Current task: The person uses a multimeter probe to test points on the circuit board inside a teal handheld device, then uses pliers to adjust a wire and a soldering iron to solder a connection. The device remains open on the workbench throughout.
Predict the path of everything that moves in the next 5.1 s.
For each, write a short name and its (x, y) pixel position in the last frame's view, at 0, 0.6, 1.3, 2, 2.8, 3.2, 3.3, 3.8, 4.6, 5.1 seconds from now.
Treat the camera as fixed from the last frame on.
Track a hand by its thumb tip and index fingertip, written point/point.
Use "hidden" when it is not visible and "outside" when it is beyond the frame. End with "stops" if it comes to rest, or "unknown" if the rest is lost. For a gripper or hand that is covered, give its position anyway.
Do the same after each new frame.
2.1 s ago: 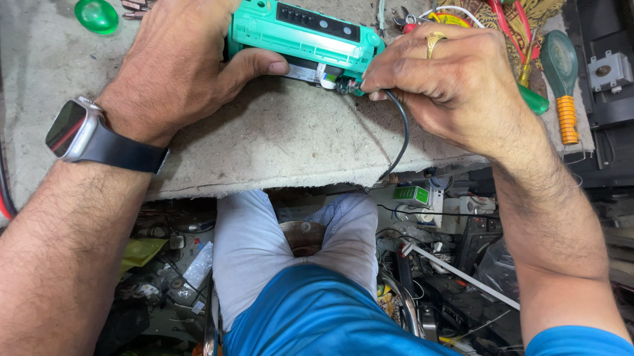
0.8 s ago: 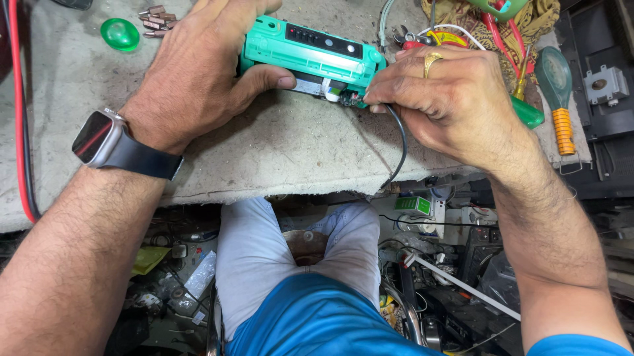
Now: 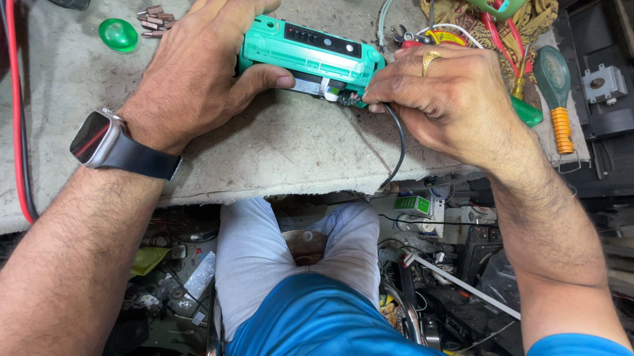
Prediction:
black cable with metal plug: (400, 132) (400, 132) (399, 131) (399, 132) (397, 130) (398, 130) (398, 131) (398, 131) (560, 152) (421, 119)
left hand: (291, 82)/(272, 6) (288, 84)/(265, 5) (289, 85)/(266, 6) (291, 86)/(267, 3) (291, 85)/(271, 2) (291, 86)/(271, 2) (291, 86)/(271, 2) (290, 87)/(270, 2) (292, 89)/outside (291, 98)/(280, 17)
right hand: (383, 103)/(371, 95) (387, 101)/(373, 96) (381, 101)/(370, 94) (380, 103)/(371, 95) (382, 104)/(370, 94) (383, 104)/(370, 93) (383, 104)/(371, 94) (382, 104)/(373, 95) (554, 119)/(576, 101) (390, 110)/(419, 71)

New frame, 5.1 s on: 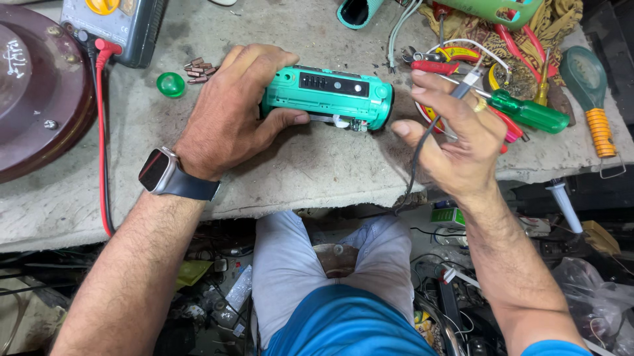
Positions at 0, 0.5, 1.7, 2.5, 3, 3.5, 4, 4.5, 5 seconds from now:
teal cylindrical speaker device: (326, 96) (322, 93) (324, 90) (327, 90) (321, 87) (321, 89) (323, 82) stops
black cable with metal plug: (428, 133) (390, 118) (395, 111) (394, 114) (381, 104) (381, 106) (407, 91) (467, 138) (479, 158)
left hand: (307, 123)/(293, 58) (304, 119)/(293, 56) (300, 115)/(289, 51) (301, 115)/(290, 51) (301, 116)/(290, 48) (300, 116)/(290, 50) (302, 110)/(285, 41) (304, 103)/(284, 30) (304, 105)/(282, 32)
right hand: (398, 127)/(421, 90) (358, 123)/(374, 77) (354, 122)/(365, 70) (356, 129)/(361, 76) (352, 126)/(342, 65) (352, 128)/(340, 68) (370, 110)/(379, 38) (438, 127)/(448, 97) (464, 137)/(457, 113)

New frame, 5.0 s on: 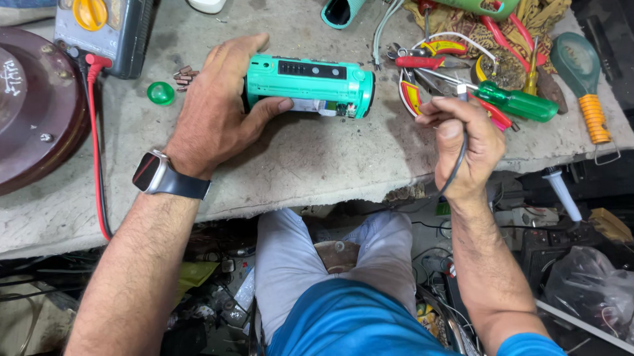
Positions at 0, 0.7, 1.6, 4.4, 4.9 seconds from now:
black cable with metal plug: (463, 150) hidden (476, 161) (365, 269) (334, 291)
left hand: (289, 106)/(262, 37) (263, 110)/(235, 71) (285, 117)/(242, 38) unknown
right hand: (446, 130)/(440, 106) outside (448, 123)/(457, 115) (283, 338)/(279, 334) (316, 296)/(313, 271)

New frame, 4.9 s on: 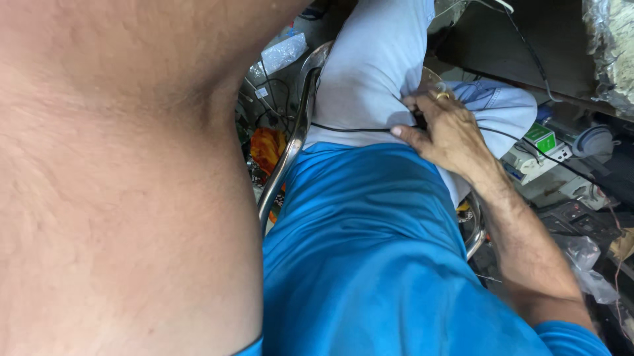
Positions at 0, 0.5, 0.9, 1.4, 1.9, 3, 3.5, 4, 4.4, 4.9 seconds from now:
black cable with metal plug: (381, 130) (330, 117) (463, 139) (447, 126) stops
right hand: (387, 132)/(401, 101) (354, 129)/(368, 115) outside outside outside outside outside outside outside outside

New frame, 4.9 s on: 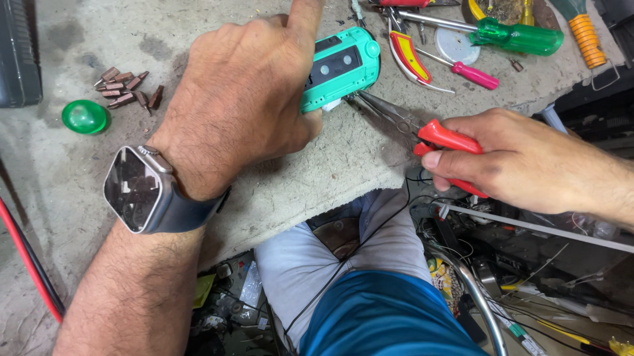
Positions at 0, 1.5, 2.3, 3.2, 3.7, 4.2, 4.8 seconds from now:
teal cylindrical speaker device: (324, 73) (341, 54) (344, 56) (347, 57) stops
red-handled long-nose pliers: (422, 135) (418, 131) (412, 134) (409, 140) stops
left hand: (298, 106)/(305, 2) (332, 84)/(309, 49) (332, 85)/(312, 51) (334, 85)/(318, 48) (334, 92)/(319, 40) (343, 90)/(318, 34) (344, 95)/(316, 42)
right hand: (424, 164)/(437, 175) (412, 149)/(426, 177) (410, 152)/(407, 175) (411, 154)/(395, 166) (413, 151)/(394, 165) (411, 149)/(392, 165) (414, 150)/(390, 162)

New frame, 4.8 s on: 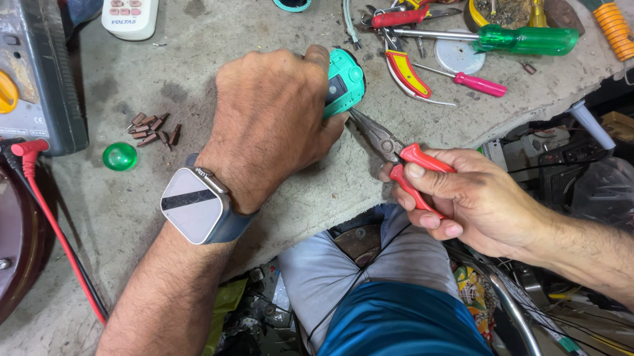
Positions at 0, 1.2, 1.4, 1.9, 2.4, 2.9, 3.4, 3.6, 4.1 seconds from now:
teal cylindrical speaker device: (341, 84) (341, 82) (339, 81) (335, 81) (318, 80) (305, 92) stops
red-handled long-nose pliers: (401, 158) (405, 153) (404, 156) (403, 157) (498, 115) (490, 118) (476, 89) (471, 62) (462, 64)
left hand: (340, 119)/(308, 75) (336, 118)/(306, 74) (335, 115)/(308, 68) (334, 114)/(303, 67) (324, 103)/(293, 59) (324, 111)/(293, 72) (327, 120)/(295, 77) (327, 120)/(294, 76) (319, 106)/(292, 64)
right hand: (410, 167)/(389, 179) (414, 171)/(399, 179) (413, 181)/(402, 180) (448, 218)/(400, 177) (498, 163)/(498, 108) (482, 168)/(493, 104) (479, 118)/(494, 53) (463, 95)/(486, 29) (465, 82)/(500, 43)

